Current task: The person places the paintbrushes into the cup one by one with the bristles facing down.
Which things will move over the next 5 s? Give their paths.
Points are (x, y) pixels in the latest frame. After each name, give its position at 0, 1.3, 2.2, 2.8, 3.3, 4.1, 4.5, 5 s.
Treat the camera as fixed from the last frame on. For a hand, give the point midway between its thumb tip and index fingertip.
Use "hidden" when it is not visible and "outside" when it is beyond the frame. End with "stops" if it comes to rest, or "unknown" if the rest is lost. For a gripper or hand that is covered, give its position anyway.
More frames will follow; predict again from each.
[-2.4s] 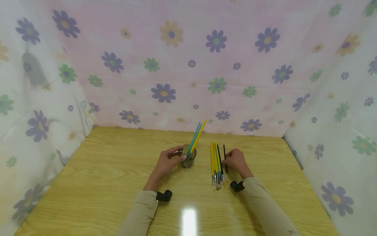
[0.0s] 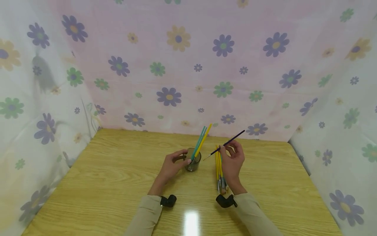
thin dark blue paintbrush: (224, 145) (203, 145) (201, 147) stops
right hand: (220, 144) (200, 143) (198, 146) (202, 148) (209, 154) (230, 162) (227, 165) (225, 164)

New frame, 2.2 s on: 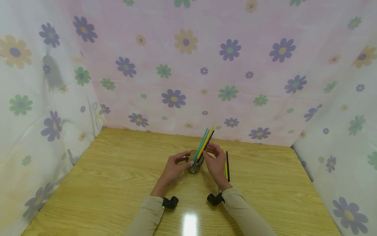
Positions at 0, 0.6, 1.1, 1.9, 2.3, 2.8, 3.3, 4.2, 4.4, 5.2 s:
right hand: (201, 148) (205, 150) (212, 156) (233, 165) (230, 168) (227, 167) (226, 167) (227, 168) (227, 168) (231, 166)

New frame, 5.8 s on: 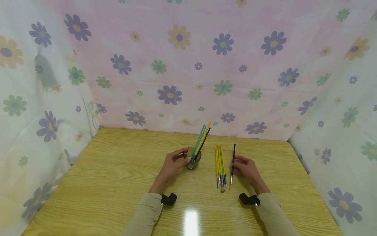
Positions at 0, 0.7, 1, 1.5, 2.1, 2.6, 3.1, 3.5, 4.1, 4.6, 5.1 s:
dark blue paintbrush: (233, 165) (229, 164) (226, 163) (221, 159) (221, 149) (215, 144) (208, 145) (205, 145) (203, 146) stops
right hand: (229, 159) (226, 160) (223, 158) (219, 155) (219, 146) (214, 142) (206, 142) (202, 143) (199, 145) (198, 146) (197, 147)

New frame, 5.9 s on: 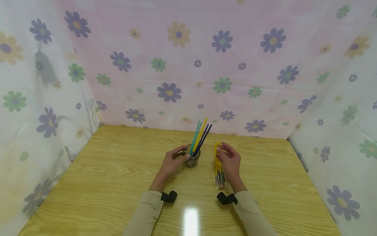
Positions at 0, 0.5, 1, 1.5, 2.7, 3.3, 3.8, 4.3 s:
yellow paintbrush: hidden (223, 163) (223, 163) (223, 163) (227, 162) (229, 161) (228, 160) (229, 158)
right hand: (215, 145) (226, 151) (221, 159) (221, 161) (222, 162) (224, 159) stops

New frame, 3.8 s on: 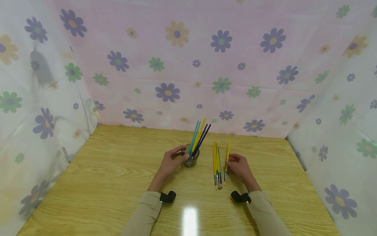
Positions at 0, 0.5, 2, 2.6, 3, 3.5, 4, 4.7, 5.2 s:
yellow paintbrush: (227, 160) (228, 158) (222, 155) (219, 149) (217, 144) (215, 139) (210, 139) (206, 140) (205, 140)
right hand: (223, 159) (223, 158) (213, 157) (211, 149) (211, 144) (208, 140) (204, 140) (201, 139) (200, 140)

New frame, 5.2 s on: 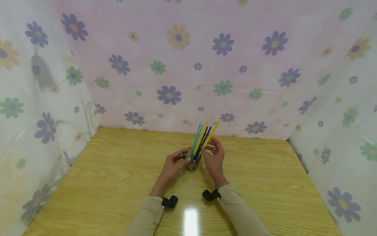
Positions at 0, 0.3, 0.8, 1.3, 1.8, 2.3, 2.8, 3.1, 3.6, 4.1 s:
right hand: (201, 142) (200, 144) (198, 147) (213, 155) (223, 160) (221, 164) (221, 165) (221, 163) stops

